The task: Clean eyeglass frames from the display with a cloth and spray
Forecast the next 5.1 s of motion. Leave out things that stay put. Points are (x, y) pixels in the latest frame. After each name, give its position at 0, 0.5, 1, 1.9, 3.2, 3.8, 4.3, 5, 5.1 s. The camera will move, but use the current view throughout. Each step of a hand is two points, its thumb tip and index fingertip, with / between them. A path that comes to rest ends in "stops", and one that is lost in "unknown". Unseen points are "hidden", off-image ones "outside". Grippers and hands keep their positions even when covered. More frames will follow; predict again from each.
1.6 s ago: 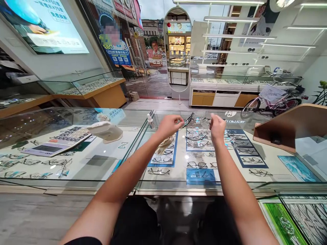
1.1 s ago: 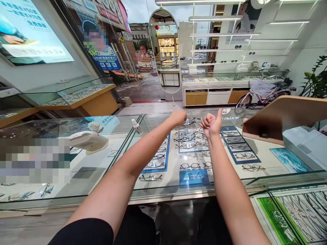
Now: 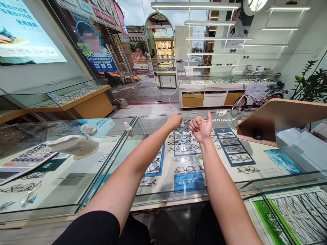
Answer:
thin metal eyeglasses with blue tag: (183, 125) (179, 120) (162, 132) (164, 131) (164, 131) (150, 124) (152, 128) (162, 128) (163, 128)
left hand: (181, 124)/(181, 124) (175, 119)/(174, 121) (162, 134)/(163, 133) (163, 135)/(164, 137) (163, 135)/(163, 137) (151, 127)/(151, 129) (153, 128)/(154, 130) (159, 133)/(162, 134) (154, 130)/(157, 128)
right hand: (213, 109)/(201, 125) (196, 120)/(196, 123) (163, 136)/(170, 132) (164, 136)/(170, 132) (165, 133)/(169, 127) (173, 129)/(178, 130) (168, 130)/(175, 124) (160, 136)/(162, 133) (161, 134)/(164, 132)

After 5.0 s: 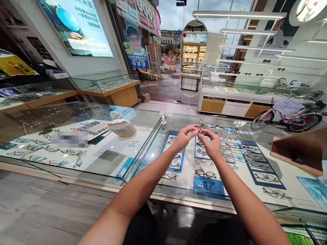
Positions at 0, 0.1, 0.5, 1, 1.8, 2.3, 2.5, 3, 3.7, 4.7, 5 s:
thin metal eyeglasses with blue tag: (200, 127) (201, 127) (205, 126) (212, 123) (213, 98) (199, 101) (198, 99) (220, 95) (224, 93) (224, 90) (225, 90)
small white spray bottle: (164, 123) (164, 123) (163, 122) (167, 116) (193, 87) (187, 95) (185, 93) (199, 98) (175, 103) (179, 113) (179, 113)
left hand: (199, 131)/(198, 133) (193, 128)/(194, 126) (170, 123)/(162, 119) (173, 112)/(173, 115) (183, 72)/(191, 106) (193, 86)/(189, 109) (194, 85)/(189, 109) (208, 97)/(199, 117) (176, 110)/(174, 106) (187, 137)/(181, 133) (183, 135)/(182, 132)
right hand: (198, 134)/(198, 132) (200, 133)/(200, 131) (202, 132)/(203, 131) (208, 128)/(208, 129) (214, 98)/(212, 104) (202, 102)/(200, 108) (201, 102)/(200, 108) (223, 92)/(220, 96) stops

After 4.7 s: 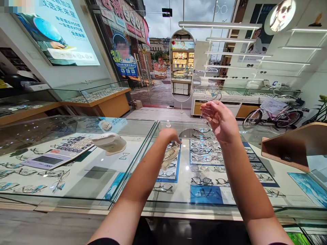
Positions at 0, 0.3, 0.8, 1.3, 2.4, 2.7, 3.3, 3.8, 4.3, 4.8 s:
thin metal eyeglasses with blue tag: (211, 101) (212, 100) (209, 102) (208, 103) (217, 100) (226, 96) (227, 96) (229, 94) (232, 100) (220, 106)
beige cleaning cloth: (171, 155) (170, 152) (180, 124) (186, 133) (205, 131) (203, 128) (210, 125) (208, 125) (211, 127) (191, 120)
left hand: (181, 146)/(174, 142) (177, 143)/(175, 141) (184, 115)/(183, 113) (199, 117)/(190, 113) (206, 126)/(206, 126) (204, 128)/(203, 130) (210, 121)/(204, 115) (212, 123)/(208, 126) (208, 127)/(205, 130) (194, 111)/(191, 109)
right hand: (210, 102)/(209, 105) (211, 102)/(210, 105) (207, 103)/(206, 107) (204, 104)/(203, 107) (215, 100)/(214, 103) (225, 97)/(223, 99) (226, 97)/(224, 100) (228, 96)/(226, 99) (232, 96)/(230, 99) (219, 101)/(218, 104)

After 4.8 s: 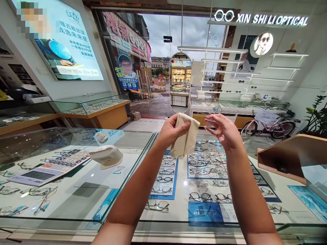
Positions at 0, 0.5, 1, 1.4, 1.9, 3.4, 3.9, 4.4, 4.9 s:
thin metal eyeglasses with blue tag: (214, 119) (206, 119) (205, 120) (193, 128) (189, 130) (191, 124) stops
beige cleaning cloth: (185, 135) (184, 132) (181, 133) (184, 128) (183, 130) (189, 122) stops
left hand: (191, 124)/(188, 122) (187, 127)/(186, 122) (188, 122)/(183, 120) (187, 119)/(184, 121) (188, 119)/(174, 127) (188, 119)/(193, 122) (188, 121)/(193, 117) (187, 116)/(190, 117) (193, 124)/(193, 117)
right hand: (212, 115)/(212, 118) (206, 120)/(206, 121) (204, 121)/(204, 124) (194, 128)/(196, 133) (191, 132)/(192, 137) (192, 129)/(192, 133) (193, 127)/(192, 131) (192, 129)/(191, 131) (192, 129)/(190, 129)

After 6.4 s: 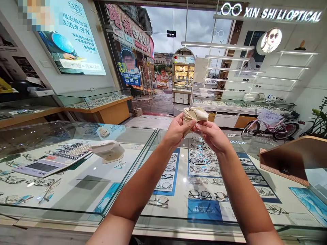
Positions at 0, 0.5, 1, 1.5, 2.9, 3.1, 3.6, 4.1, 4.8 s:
thin metal eyeglasses with blue tag: (193, 120) (192, 120) (203, 112) (204, 112) (204, 111) (203, 114) (200, 121) (199, 126) (195, 131)
beige cleaning cloth: (194, 117) (194, 117) (199, 129) (198, 128) (199, 127) (194, 125) (187, 131) (192, 117) (191, 125)
left hand: (197, 120)/(196, 114) (184, 108)/(193, 110) (198, 119)/(204, 126) (203, 121)/(205, 121) (204, 125)/(204, 123) (202, 121)/(199, 122) (191, 116)/(191, 127) (189, 116)/(192, 117) (197, 130)/(195, 123)
right hand: (195, 125)/(194, 127) (195, 124)/(194, 126) (205, 115)/(203, 118) (202, 117)/(201, 118) (202, 116)/(201, 117) (203, 116)/(203, 117) (201, 120)/(197, 123) (200, 121)/(199, 124) (196, 132)/(197, 135)

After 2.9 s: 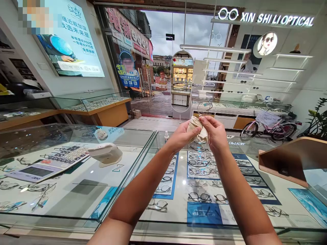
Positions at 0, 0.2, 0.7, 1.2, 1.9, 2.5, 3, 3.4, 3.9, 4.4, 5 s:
thin metal eyeglasses with blue tag: (202, 114) (201, 116) (198, 123) (197, 128) (193, 133) (190, 134) (194, 131) (195, 125) (196, 123) (195, 124) (195, 126)
beige cleaning cloth: (198, 129) (193, 127) (186, 133) (190, 119) (189, 127) (188, 128) (189, 127) (198, 136) (197, 136) (194, 133) (193, 138)
left hand: (203, 127)/(202, 125) (200, 123)/(198, 124) (189, 118)/(189, 130) (187, 118)/(190, 119) (195, 132)/(193, 125) (194, 126)/(190, 129) (189, 118)/(190, 125) (200, 127)/(201, 133) (204, 131)/(201, 132) (202, 126)/(199, 133) (198, 128)/(195, 135)
right hand: (200, 118)/(200, 119) (201, 118)/(201, 119) (199, 123)/(195, 125) (198, 123)/(198, 127) (194, 134)/(195, 137) (191, 137)/(195, 140) (198, 128)/(198, 130) (199, 122)/(198, 121) (198, 123)/(197, 122) (197, 124)/(197, 122) (196, 126)/(195, 124)

